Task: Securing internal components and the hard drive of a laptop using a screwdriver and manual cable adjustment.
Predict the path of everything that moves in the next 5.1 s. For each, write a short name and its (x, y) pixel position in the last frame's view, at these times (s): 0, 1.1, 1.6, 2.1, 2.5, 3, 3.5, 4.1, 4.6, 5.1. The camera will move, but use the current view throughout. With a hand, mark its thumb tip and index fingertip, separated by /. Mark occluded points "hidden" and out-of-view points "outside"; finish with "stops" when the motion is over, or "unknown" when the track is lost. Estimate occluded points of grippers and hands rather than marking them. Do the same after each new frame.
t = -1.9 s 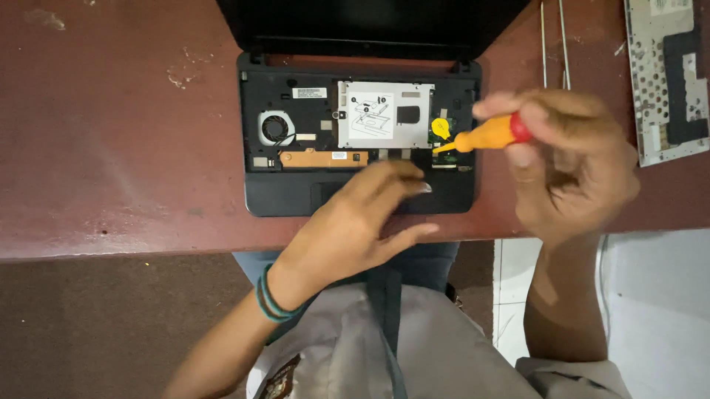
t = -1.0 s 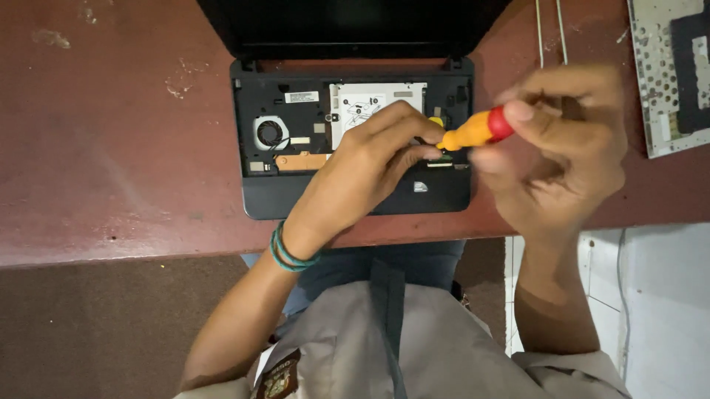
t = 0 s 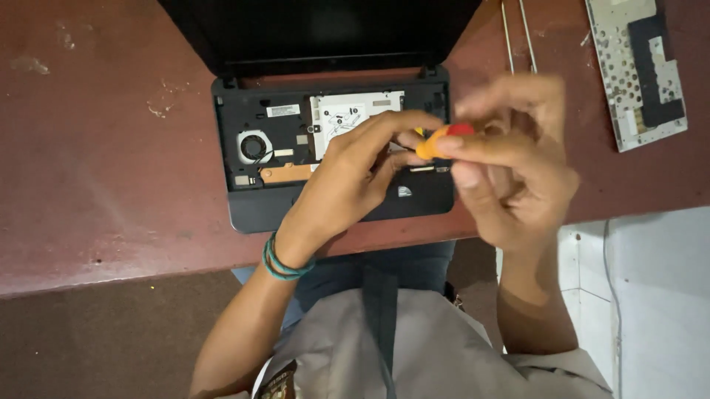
orange screwdriver with red cap: (439, 142) (451, 141) (522, 166) (515, 172) (505, 170) (512, 218) (491, 317) (479, 305) (453, 203) (393, 158)
small black screw: hidden hidden hidden hidden hidden hidden (340, 272) (333, 274) (351, 204) (317, 164)
left hand: (404, 153)/(433, 129) (404, 158)/(416, 122) (37, 22)/(44, 5) (67, 2)/(72, 3) (19, 0)/(25, 6) (269, 237)/(252, 216) (333, 276)/(311, 261) (318, 277)/(315, 276) (337, 231)/(307, 193) (356, 216)/(342, 182)
right hand: (455, 163)/(443, 147) (446, 149)/(492, 105) (548, 170)/(543, 154) (510, 166)/(510, 164) (525, 171)/(537, 138) (509, 229)/(539, 184) (475, 323)/(511, 298) (454, 310)/(493, 290) (448, 210)/(462, 182) (373, 165)/(394, 134)

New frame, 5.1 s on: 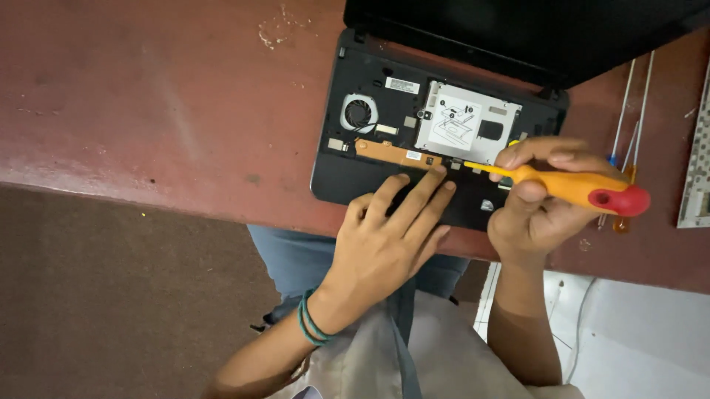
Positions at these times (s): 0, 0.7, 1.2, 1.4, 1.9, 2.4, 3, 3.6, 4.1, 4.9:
orange screwdriver with red cap: (552, 184) (522, 177) (553, 174) (603, 183) (649, 235) (680, 296) (660, 292) (638, 310) (626, 188) (560, 168)
small black screw: (453, 162) (451, 162) (462, 161) (470, 183) (491, 234) (485, 249) (480, 242) (486, 249) (489, 179) (460, 157)
left hand: (448, 222)/(450, 184) (454, 224)/(454, 187) (452, 228)/(453, 187) (450, 221)/(450, 173) (470, 233)/(477, 224) (478, 254)/(486, 247) (473, 247)/(483, 240) (484, 257)/(487, 244) (455, 222)/(461, 213) (451, 221)/(456, 186)
right hand: (530, 185)/(556, 160) (478, 174)/(511, 157) (524, 173)/(550, 158) (593, 190)/(597, 164) (659, 243)/(652, 209) (705, 321)/(695, 267) (674, 310)/(675, 271) (639, 331)/(660, 291) (631, 190)/(634, 167) (529, 167)/(553, 143)

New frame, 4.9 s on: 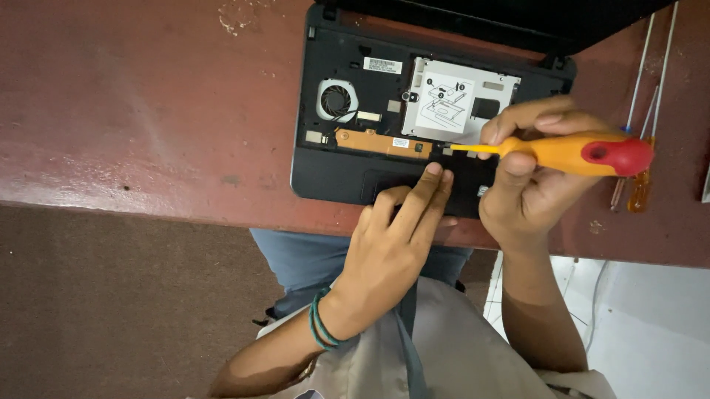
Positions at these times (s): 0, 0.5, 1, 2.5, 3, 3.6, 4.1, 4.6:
orange screwdriver with red cap: (551, 153) (547, 156) (532, 155) (509, 156) (540, 156) (531, 152) (513, 137) (517, 157)
left hand: (441, 211)/(445, 174) (453, 218)/(448, 175) (453, 222)/(450, 181) (485, 164)/(509, 122) (521, 181)/(515, 142) (503, 162)/(521, 108) (488, 159)/(506, 108) (488, 167)/(499, 138)
right hand: (515, 155)/(545, 124) (512, 156)/(541, 128) (480, 155)/(518, 136) (473, 174)/(553, 129) (464, 171)/(557, 135) (474, 190)/(567, 143) (495, 183)/(551, 102) (482, 184)/(503, 119)

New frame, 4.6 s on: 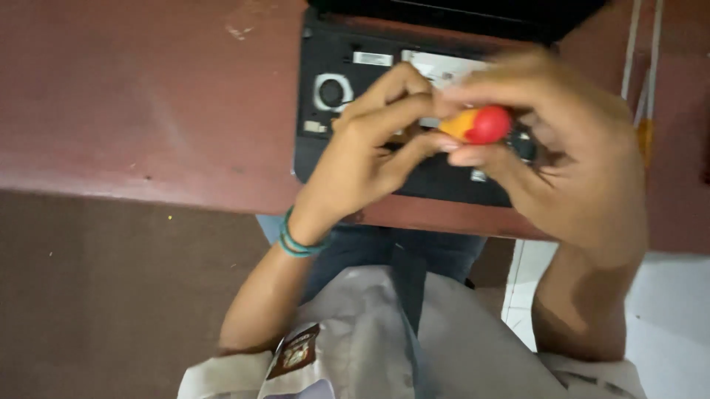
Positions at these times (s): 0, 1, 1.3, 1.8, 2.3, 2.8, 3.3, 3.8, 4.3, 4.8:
orange screwdriver with red cap: (473, 125) (547, 119) (547, 121) (549, 147) (563, 283) (539, 311) (518, 312) (519, 147) (406, 80) (398, 91)
small black screw: hidden hidden hidden hidden (425, 239) (410, 248) (396, 242) (398, 157) (319, 108) (321, 105)
left hand: (451, 138)/(461, 112) outside outside (290, 134)/(268, 143) (404, 241)/(389, 212) (406, 251)/(384, 220) (403, 250)/(377, 219) (366, 209)/(358, 199) (339, 170)/(347, 128) (340, 169)/(347, 129)
right hand: (439, 149)/(453, 89) (586, 114)/(582, 91) (579, 110)/(589, 87) (572, 150)/(569, 135) (543, 284)/(589, 269) (540, 318)/(579, 299) (501, 313)/(549, 300) (506, 151)/(534, 119) (365, 93)/(395, 53) (355, 102)/(383, 70)

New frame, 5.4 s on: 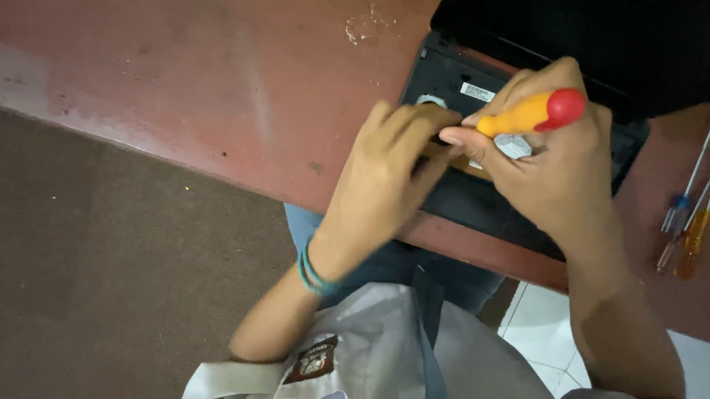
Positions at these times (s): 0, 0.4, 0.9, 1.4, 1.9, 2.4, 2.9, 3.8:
orange screwdriver with red cap: (521, 117) (508, 102) (500, 128) (510, 123) (541, 112) (511, 122) (498, 138) (512, 116)
left hand: (451, 140)/(445, 131) (462, 139)/(458, 131) (473, 132)/(490, 123) (510, 128)/(519, 58) (506, 129)/(502, 101) (485, 129)/(482, 111) (462, 136)/(450, 138) (485, 135)/(488, 107)
right hand: (440, 135)/(495, 113) (547, 106)/(544, 35) (555, 112)/(508, 95) (520, 119)/(521, 95) (551, 119)/(597, 109) (534, 131)/(581, 112) (518, 134)/(529, 87) (477, 160)/(518, 101)

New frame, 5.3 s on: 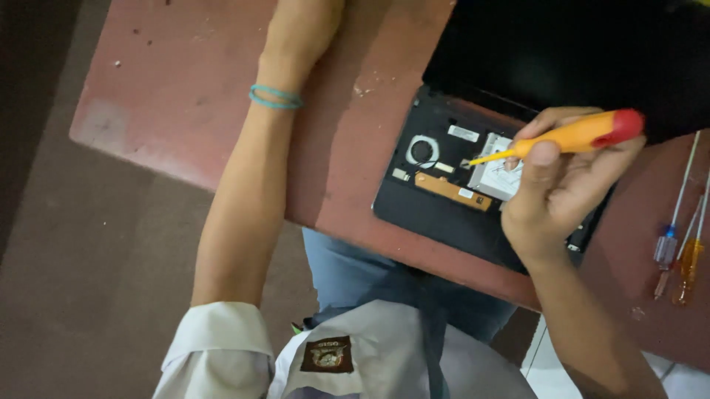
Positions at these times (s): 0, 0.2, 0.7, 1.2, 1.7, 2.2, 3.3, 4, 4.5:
orange screwdriver with red cap: (557, 141) (552, 146) (543, 150) (581, 169) (546, 356) (536, 383) (531, 183) (434, 162) (429, 165)
small black screw: hidden hidden hidden hidden (441, 266) (442, 294) (429, 180) (373, 158) (372, 164)
left hand: (310, 6)/outside (318, 16)/(331, 8) (300, 19)/(293, 29) (355, 146)/(332, 152) (428, 266)/(429, 265) (437, 292)/(439, 288) (411, 231)/(407, 218) (410, 223)/(401, 184) (408, 225)/(400, 186)
right hand: (545, 144)/(582, 120) (538, 150)/(569, 126) (528, 153)/(559, 140) (561, 163)/(597, 164) (531, 355)/(569, 350) (531, 379)/(568, 383) (524, 182)/(533, 168) (405, 163)/(422, 143) (400, 167)/(417, 149)

